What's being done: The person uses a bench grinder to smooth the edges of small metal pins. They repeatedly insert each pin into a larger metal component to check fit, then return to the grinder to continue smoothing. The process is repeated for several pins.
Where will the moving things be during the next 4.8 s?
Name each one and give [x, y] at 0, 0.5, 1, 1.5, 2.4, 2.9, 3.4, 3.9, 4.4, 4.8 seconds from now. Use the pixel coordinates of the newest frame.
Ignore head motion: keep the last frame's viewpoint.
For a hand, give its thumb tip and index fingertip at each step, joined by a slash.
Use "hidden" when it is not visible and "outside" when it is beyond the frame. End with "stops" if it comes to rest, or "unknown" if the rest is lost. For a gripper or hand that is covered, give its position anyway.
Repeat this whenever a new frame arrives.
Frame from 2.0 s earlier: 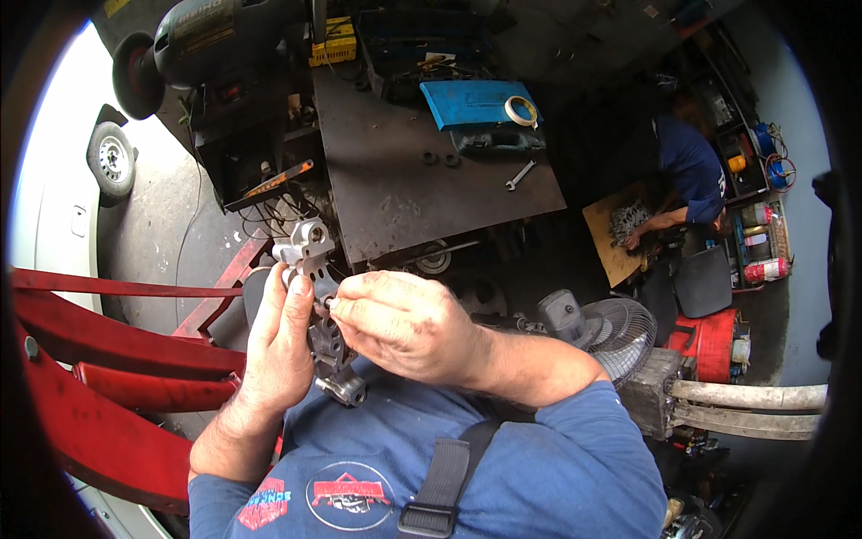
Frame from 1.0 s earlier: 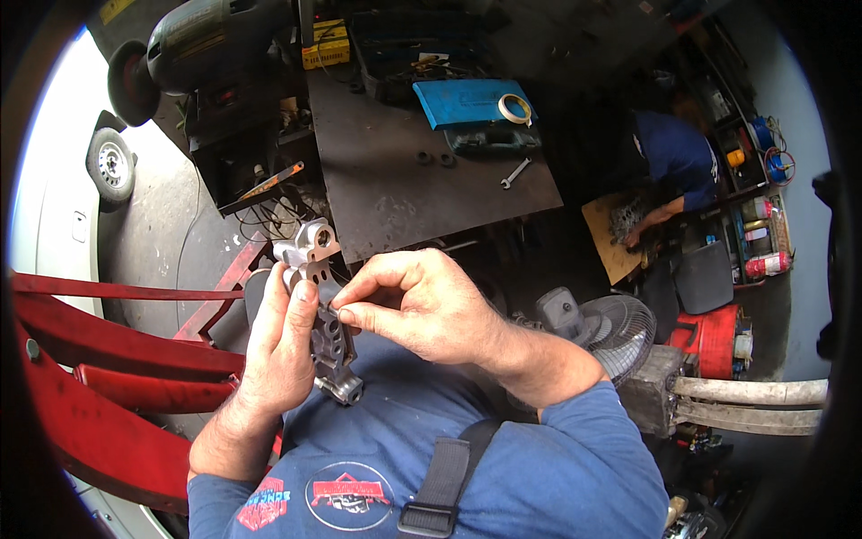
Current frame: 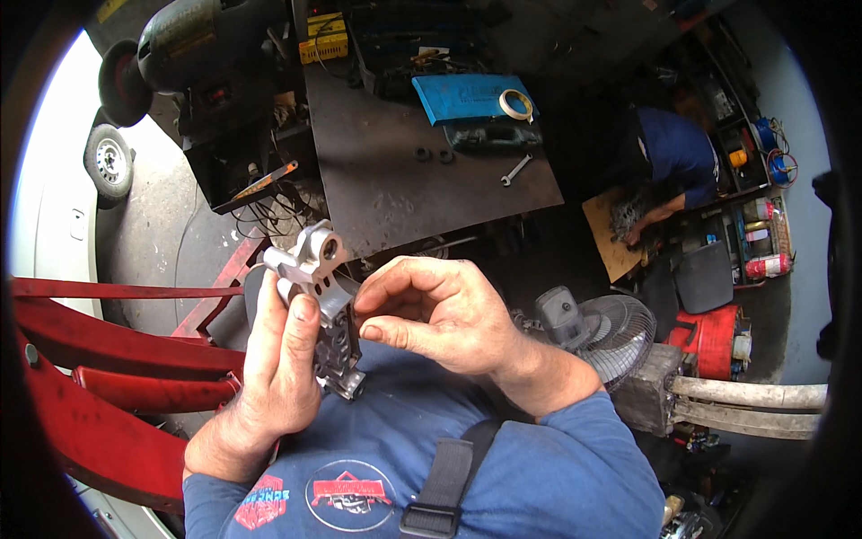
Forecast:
silver aluminum engine bracket: [333, 318] [334, 322] [298, 300] [296, 299] [300, 298] [294, 312] [284, 320] [258, 329] [272, 359] [269, 362]
small metal pin: [343, 324] [350, 333] hidden hidden hidden [301, 301] [319, 305] [364, 225] [308, 64] [304, 54]
left hand: [300, 300]/[306, 248] [314, 331]/[303, 262] [286, 262]/[301, 244] [289, 242]/[311, 237] [281, 263]/[287, 234] [280, 289]/[255, 252] [255, 285]/[257, 257] [256, 306]/[263, 298] [264, 335]/[269, 335] [260, 338]/[267, 338]
right hand: [367, 331]/[364, 310] [360, 341]/[362, 322] [320, 287]/[327, 263] [318, 279]/[330, 259] [315, 290]/[327, 280] [316, 315]/[321, 306] [342, 296]/[347, 289] [381, 218]/[352, 214] [322, 60]/[314, 66] [315, 50]/[309, 54]

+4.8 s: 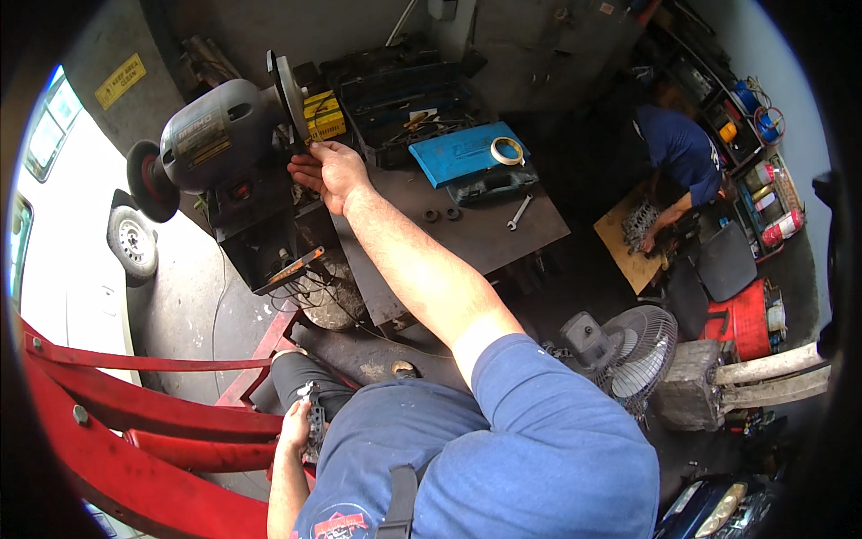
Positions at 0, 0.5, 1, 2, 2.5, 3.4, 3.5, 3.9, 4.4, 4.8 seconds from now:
silver aluminum engine bracket: [317, 422] [315, 421] [316, 420] [313, 423] [316, 417] [318, 417] [318, 417] [318, 417] [318, 412] [395, 392]
small metal pin: [307, 147] [306, 148] [305, 147] [308, 149] [309, 146] [307, 146] [307, 145] [311, 145] [373, 263] [343, 259]
left hand: [307, 401]/[312, 401] [305, 399]/[308, 397] [306, 398]/[306, 396] [303, 399]/[308, 398] [305, 394]/[310, 395] [308, 395]/[312, 394] [309, 394]/[313, 393] [307, 392]/[311, 391] [309, 393]/[313, 381] [392, 405]/[406, 367]
right hand: [316, 142]/[311, 146] [313, 144]/[308, 147] [313, 144]/[309, 146] [315, 146]/[311, 148] [315, 146]/[315, 145] [311, 143]/[309, 145] [313, 143]/[310, 144] [320, 145]/[313, 143] [393, 278]/[370, 262] [353, 259]/[343, 261]

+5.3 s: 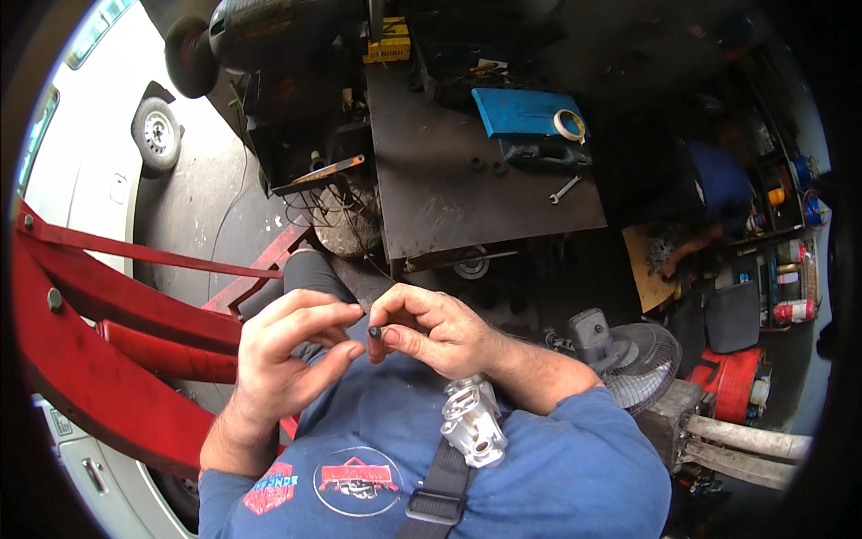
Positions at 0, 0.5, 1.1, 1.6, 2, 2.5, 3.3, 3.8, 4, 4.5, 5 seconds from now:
silver aluminum engine bracket: [473, 420] [473, 420] [473, 420] [473, 420] [473, 420] [473, 420] [473, 420] [473, 420] [473, 420] [369, 293] [324, 320]
small metal pin: [374, 331] [374, 325] [366, 331] [362, 340] [381, 328] [380, 336] [389, 345] [389, 294] [391, 287] [451, 239] [340, 320]
left hand: [355, 345]/[356, 306] [364, 331]/[359, 324] [354, 336]/[353, 322] [347, 339]/[340, 335] [339, 326]/[343, 323] [366, 338]/[364, 325] [382, 346]/[368, 337] [381, 394]/[396, 383] [432, 464]/[476, 383] [302, 248]/[376, 260] [264, 272]/[324, 277]
right hand: [383, 333]/[373, 329] [382, 330]/[378, 322] [375, 337]/[368, 324] [373, 346]/[366, 331] [390, 334]/[382, 321] [391, 341]/[382, 329] [398, 346]/[385, 344] [391, 294]/[384, 290] [389, 282]/[382, 281] [451, 245]/[439, 220] [356, 335]/[349, 316]

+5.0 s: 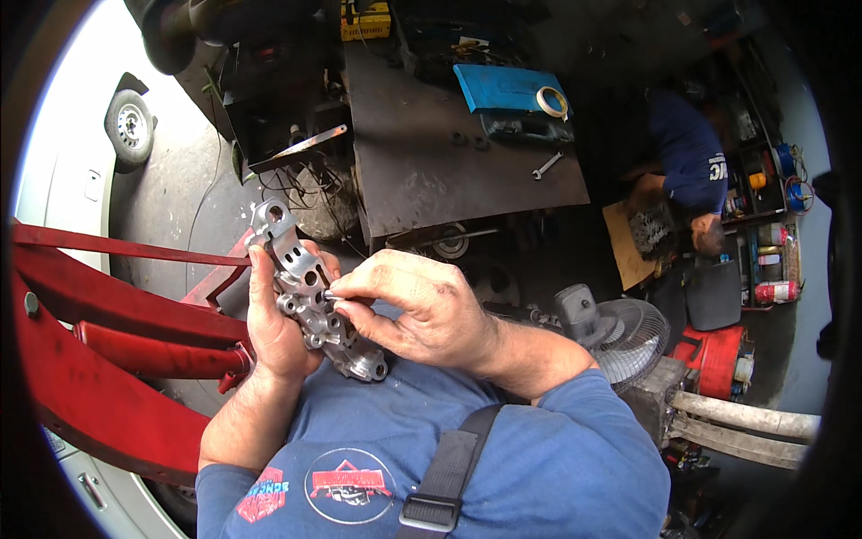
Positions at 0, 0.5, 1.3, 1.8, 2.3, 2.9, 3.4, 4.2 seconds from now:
silver aluminum engine bracket: [312, 296] [303, 296] [308, 300] [320, 290] [330, 283] [334, 280] [342, 273] [359, 272]
small metal pin: [330, 295] [322, 304] [331, 310] [339, 301] [341, 273] [350, 271] [358, 268] [366, 276]
left hand: [245, 248]/[310, 251] [242, 252]/[305, 248] [248, 261]/[306, 253] [257, 242]/[318, 244] [271, 231]/[321, 216] [281, 219]/[334, 222] [292, 223]/[345, 231] [309, 232]/[355, 241]
right hand: [348, 311]/[340, 290] [339, 317]/[334, 298] [349, 320]/[342, 303] [361, 314]/[353, 299] [360, 287]/[353, 266] [357, 289]/[351, 269] [372, 271]/[362, 269] [375, 275]/[382, 271]

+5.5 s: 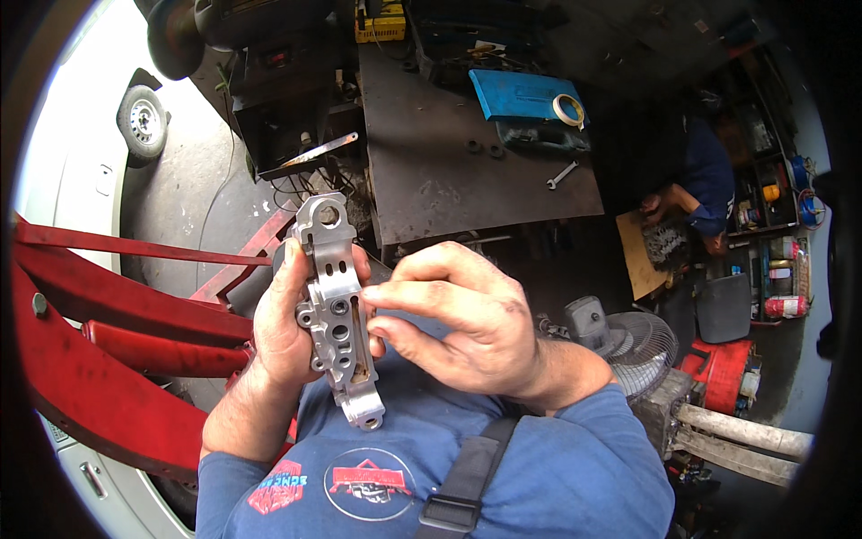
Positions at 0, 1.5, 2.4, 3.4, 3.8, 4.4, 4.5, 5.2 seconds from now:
silver aluminum engine bracket: [338, 311] [298, 327] [275, 323] [238, 330] [229, 354] [214, 416] [213, 417] [230, 420]
small metal pin: [339, 307] [321, 343] [306, 335] [253, 338] [246, 353] [235, 369] [240, 371] [283, 366]
left hand: [275, 237]/[359, 257] [259, 328]/[306, 275] [240, 336]/[272, 264] [197, 320]/[237, 284] [192, 347]/[224, 319] [172, 405]/[198, 383] [172, 406]/[198, 384] [189, 396]/[226, 392]
right hand: [385, 330]/[377, 294] [328, 350]/[336, 326] [318, 347]/[312, 319] [270, 347]/[260, 325] [263, 359]/[245, 344] [241, 366]/[232, 354] [243, 366]/[236, 353] [284, 359]/[269, 366]

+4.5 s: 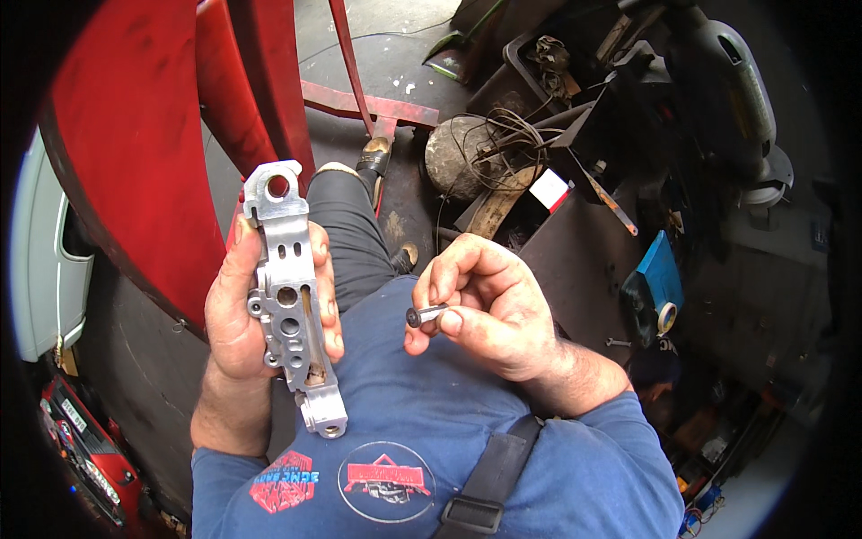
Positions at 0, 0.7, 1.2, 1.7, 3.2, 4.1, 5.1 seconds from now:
silver aluminum engine bracket: [292, 302] [307, 321] [297, 332] [291, 334] [340, 317] [355, 313] [343, 39]
small metal pin: [426, 315] [425, 319] [410, 326] [398, 331] [422, 338] [434, 333] [707, 214]
left hand: [227, 216]/[316, 244] [266, 228]/[335, 284] [264, 251]/[329, 297] [260, 252]/[324, 302] [323, 228]/[374, 282] [349, 218]/[389, 288] outside
right hand: [441, 318]/[445, 295] [435, 316]/[403, 299] [417, 325]/[395, 312] [402, 339]/[383, 317] [433, 343]/[408, 315] [441, 341]/[425, 316] [712, 217]/[706, 211]

